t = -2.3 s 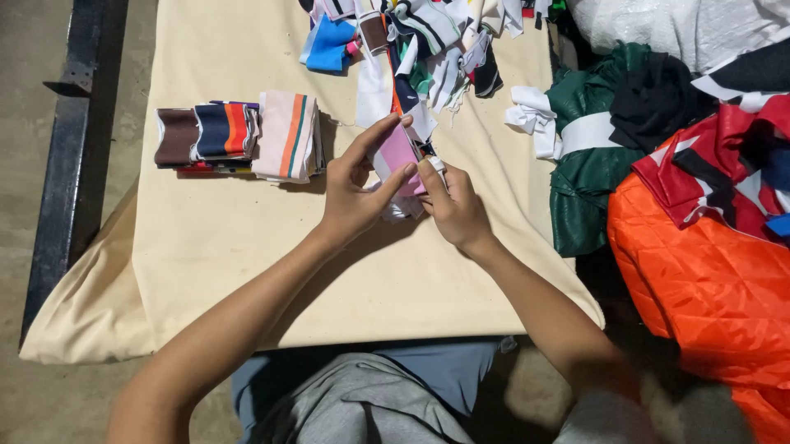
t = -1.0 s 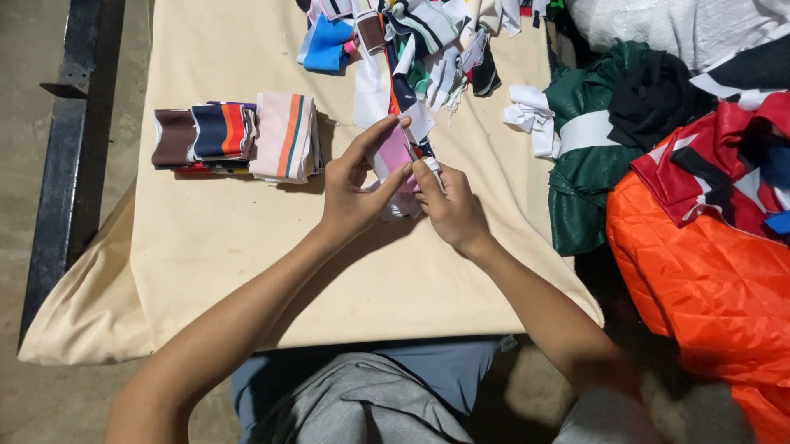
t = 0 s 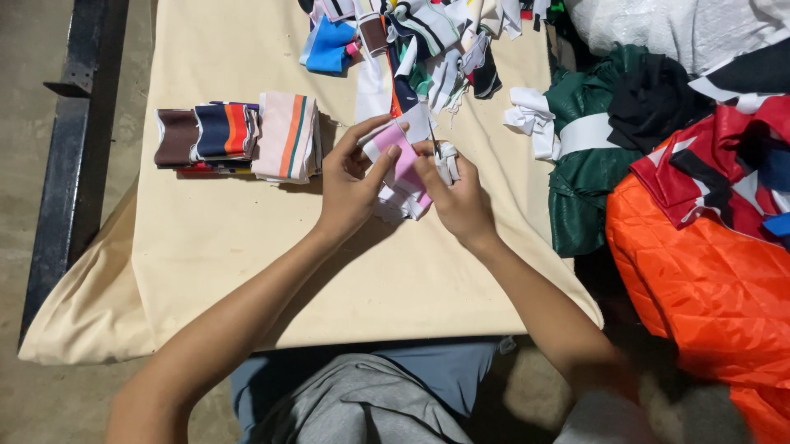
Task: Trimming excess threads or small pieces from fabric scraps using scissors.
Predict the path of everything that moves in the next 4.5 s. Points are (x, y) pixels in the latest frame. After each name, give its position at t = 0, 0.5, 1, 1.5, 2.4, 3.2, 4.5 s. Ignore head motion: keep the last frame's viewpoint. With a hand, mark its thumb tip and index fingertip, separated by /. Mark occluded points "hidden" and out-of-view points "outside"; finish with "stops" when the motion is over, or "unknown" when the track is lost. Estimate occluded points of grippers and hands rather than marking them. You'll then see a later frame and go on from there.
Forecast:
small thread snips with white-wrapped handle: (444, 158) (465, 142) (441, 155) (438, 151) (428, 163) stops
pink and white fabric strip: (395, 148) (414, 150) (399, 146) (396, 148) (394, 138) stops
left hand: (392, 149)/(384, 114) (396, 140)/(405, 182) (418, 154)/(414, 152) (406, 144)/(403, 142) (414, 151)/(407, 154) (415, 155)/(407, 156) (414, 164)/(407, 160)
right hand: (420, 156)/(416, 148) (436, 144)/(433, 148) (414, 162)/(416, 162) (431, 153)/(424, 174) (419, 160)/(416, 191) stops

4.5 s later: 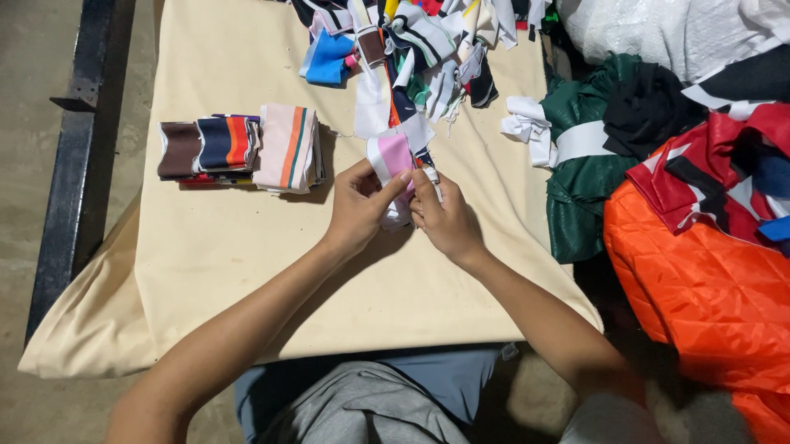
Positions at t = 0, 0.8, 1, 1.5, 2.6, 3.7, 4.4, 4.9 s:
left hand: (412, 174)/(404, 170) (407, 166)/(401, 155) (400, 161)/(398, 152) (402, 164)/(397, 144) (409, 163)/(405, 160) stops

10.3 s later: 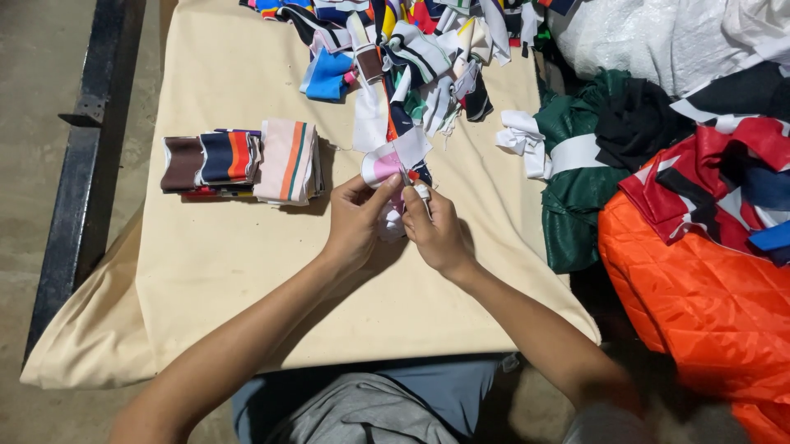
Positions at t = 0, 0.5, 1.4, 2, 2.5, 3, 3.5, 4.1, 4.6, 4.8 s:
small thread snips with white-wrapped handle: (418, 187) (417, 189) (419, 187) (433, 181) (422, 186) stops
right hand: (409, 186)/(408, 212) (406, 187)/(406, 218) (409, 185)/(410, 217) (423, 176)/(422, 209) (413, 184)/(414, 216) stops

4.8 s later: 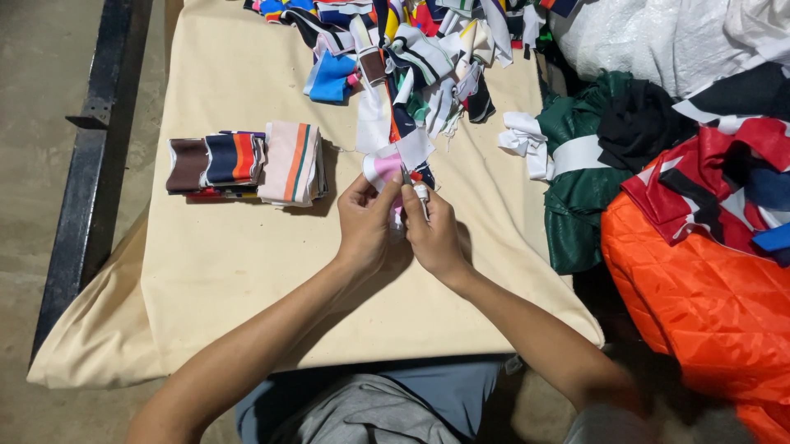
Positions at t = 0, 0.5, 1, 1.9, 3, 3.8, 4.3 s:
small thread snips with white-wrapped handle: (417, 189) (419, 190) (432, 183) (443, 176) (443, 174) (442, 175) (451, 169)
pink and white fabric strip: (390, 164) (390, 164) (395, 165) (391, 168) (405, 180) (401, 195) (410, 189)
left hand: (408, 175)/(402, 167) (409, 172)/(404, 167) (405, 171)/(404, 166) (368, 156)/(359, 152) (401, 163)/(408, 169) (393, 169)/(387, 155) (389, 165)/(393, 157)
right hand: (409, 187)/(406, 215) (408, 187)/(407, 214) (403, 183)/(411, 181) (423, 183)/(427, 186) (411, 183)/(437, 172) (414, 178)/(418, 183) (424, 168)/(426, 175)

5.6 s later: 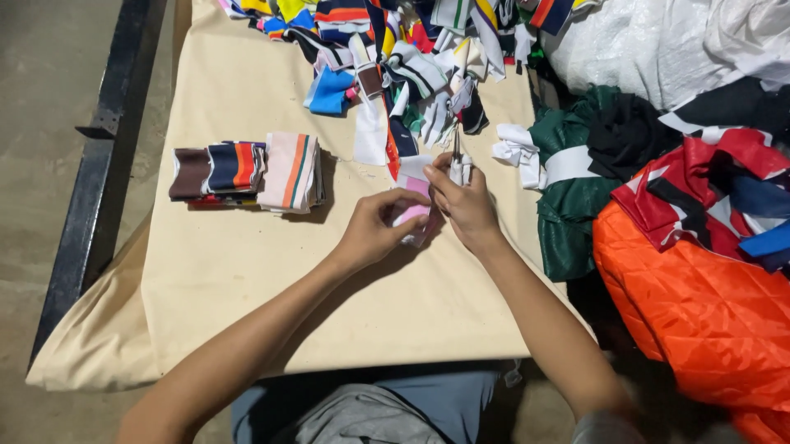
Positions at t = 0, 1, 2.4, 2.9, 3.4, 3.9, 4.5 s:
small thread snips with white-wrapped handle: (459, 164) (429, 182) (433, 173) (432, 176) (435, 170) (431, 174) (447, 174)
pink and white fabric strip: (415, 189) (405, 183) (400, 181) (399, 177) (394, 173) (387, 166) (406, 180)
left hand: (427, 220)/(431, 202) (407, 196)/(409, 150) (410, 181)/(412, 154) (404, 183)/(400, 146) (396, 180)/(383, 135) (392, 178)/(363, 136) (391, 171)/(375, 180)
right hand: (426, 167)/(433, 165) (407, 185)/(418, 201) (411, 180)/(413, 183) (408, 186)/(410, 185) (415, 177)/(413, 176) (405, 188)/(410, 181) (422, 174)/(423, 170)

